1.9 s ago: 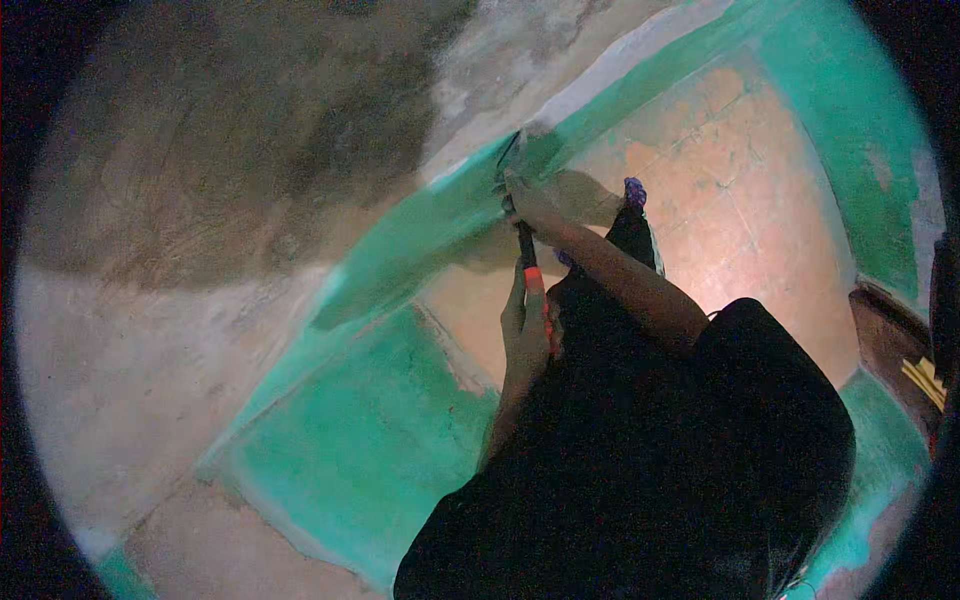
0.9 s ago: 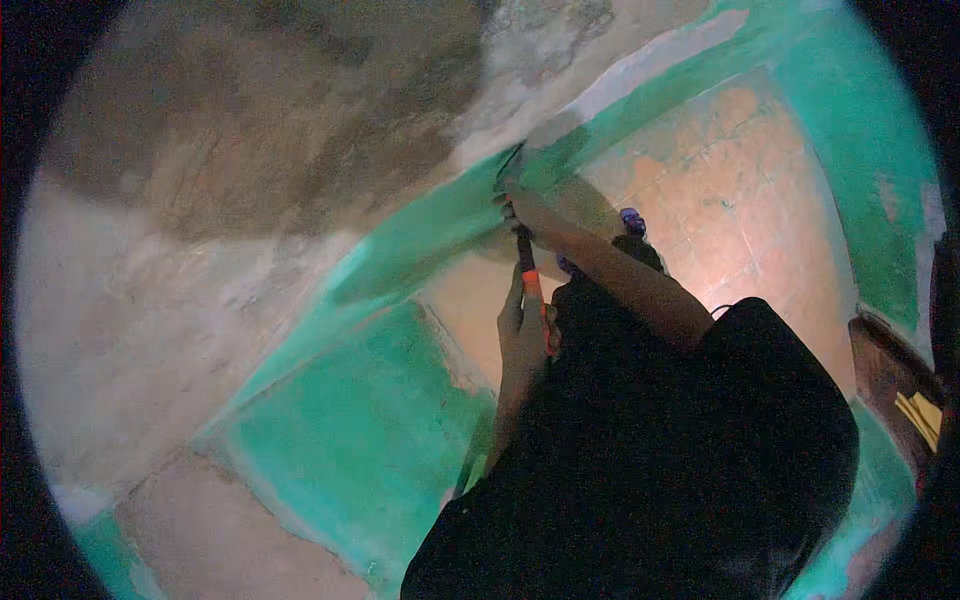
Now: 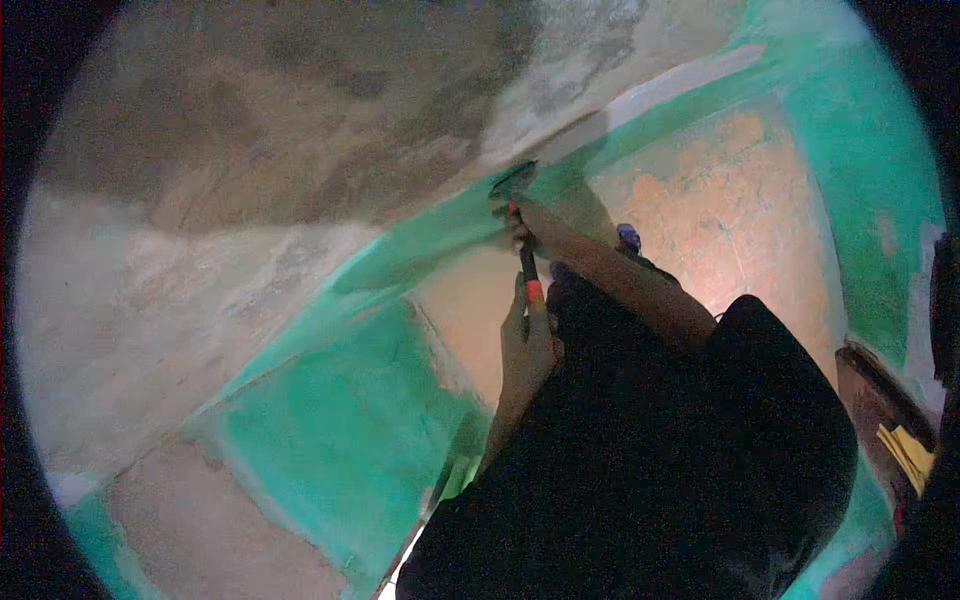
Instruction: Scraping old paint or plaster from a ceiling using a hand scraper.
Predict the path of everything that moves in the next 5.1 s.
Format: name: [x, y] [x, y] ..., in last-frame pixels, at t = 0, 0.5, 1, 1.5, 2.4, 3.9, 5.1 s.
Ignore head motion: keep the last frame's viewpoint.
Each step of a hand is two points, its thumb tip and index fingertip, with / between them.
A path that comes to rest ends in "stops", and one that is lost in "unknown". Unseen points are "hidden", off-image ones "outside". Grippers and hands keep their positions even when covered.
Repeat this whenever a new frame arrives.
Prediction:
paint scraper with black and orange handle: [526, 253] [504, 266] [530, 258] [531, 235] [534, 228] [504, 241] [533, 228]
left hand: [545, 291]/[533, 272] [524, 309]/[507, 289] [541, 293]/[525, 279] [556, 255]/[557, 267] [559, 251]/[555, 266] [550, 255]/[543, 263] [555, 256]/[554, 269]
right hand: [519, 191]/[509, 204] [494, 202]/[489, 223] [513, 195]/[503, 215] [521, 199]/[526, 205] [517, 208]/[519, 199] [503, 219]/[503, 212] [514, 214]/[525, 212]

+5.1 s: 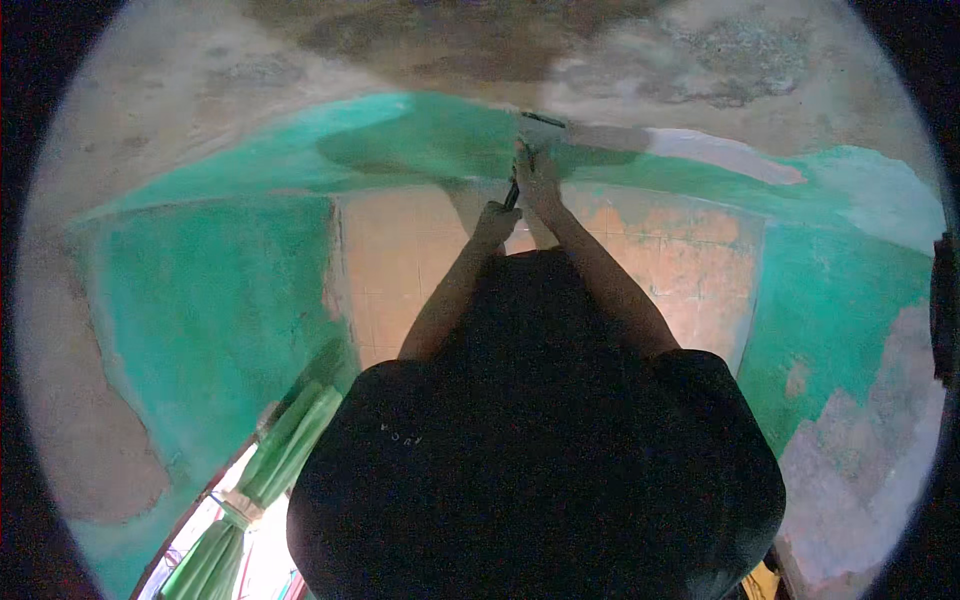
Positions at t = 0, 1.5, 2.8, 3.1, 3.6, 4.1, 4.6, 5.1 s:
right hand: [516, 158]/[525, 163] [541, 156]/[532, 162] [525, 158]/[521, 170] [519, 161]/[523, 171] [521, 157]/[529, 156] [523, 153]/[525, 156] [520, 163]/[525, 165] [512, 173]/[529, 170]

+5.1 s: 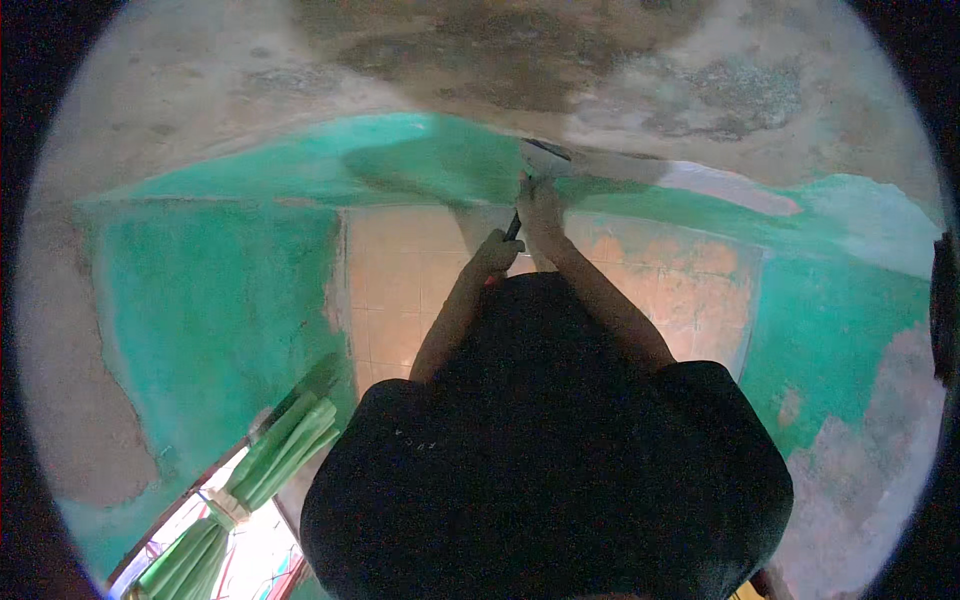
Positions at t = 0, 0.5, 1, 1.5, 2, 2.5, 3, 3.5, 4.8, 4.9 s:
right hand: [517, 190]/[533, 188] [523, 184]/[530, 187] [522, 173]/[532, 172] [522, 183]/[529, 185] [531, 178]/[537, 177] [519, 190]/[530, 185] [525, 191]/[535, 180] [520, 189]/[520, 183] [535, 181]/[541, 183] [531, 184]/[538, 185]

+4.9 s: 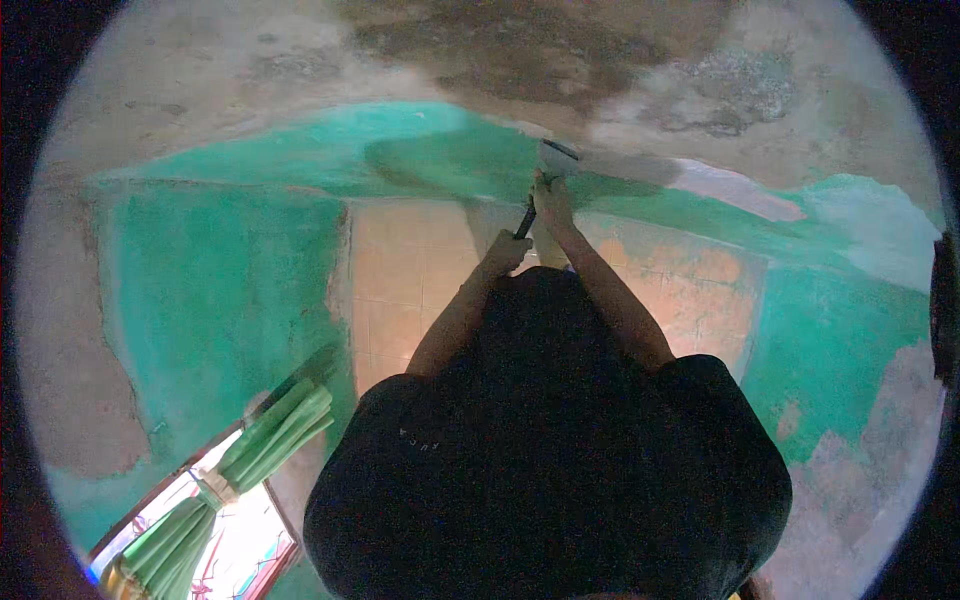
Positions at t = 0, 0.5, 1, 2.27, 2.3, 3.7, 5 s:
left hand: [532, 244]/[522, 251] [537, 243]/[525, 255] [536, 233]/[526, 243] [525, 242]/[515, 248] [526, 239]/[516, 246] [516, 237]/[509, 243] [515, 228]/[503, 240]

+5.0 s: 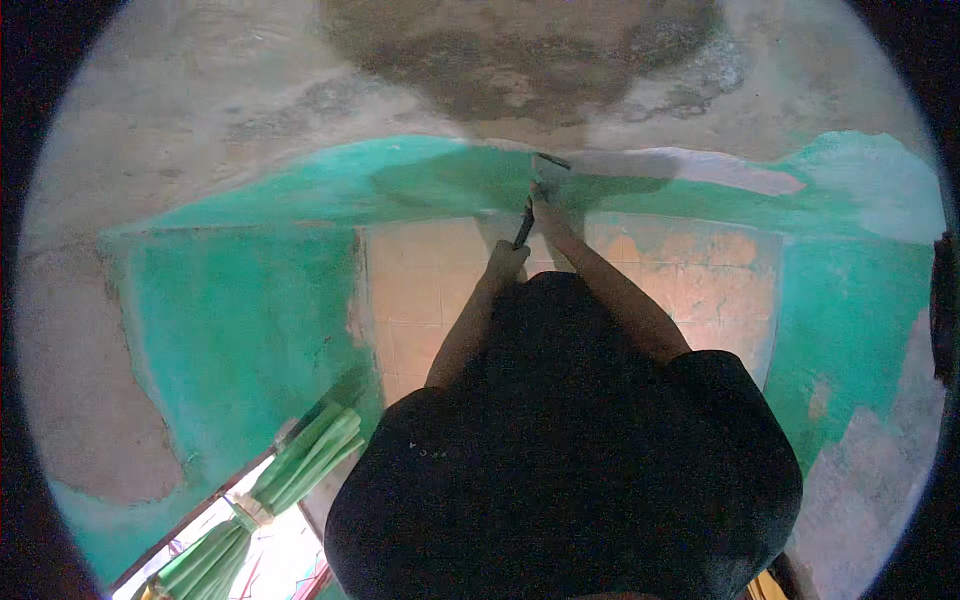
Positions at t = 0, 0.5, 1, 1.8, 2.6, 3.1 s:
paint scraper with black and orange handle: [530, 214] [530, 212] [531, 212] [532, 212] [526, 212] [576, 218]
left hand: [529, 247]/[518, 258] [529, 248]/[520, 259] [525, 249]/[519, 261] [528, 252]/[519, 262] [527, 250]/[520, 260] [575, 265]/[574, 267]
right hand: [536, 181]/[540, 183] [536, 188]/[542, 181] [535, 184]/[537, 182] [533, 186]/[536, 183] [532, 190]/[536, 192] [565, 190]/[572, 194]

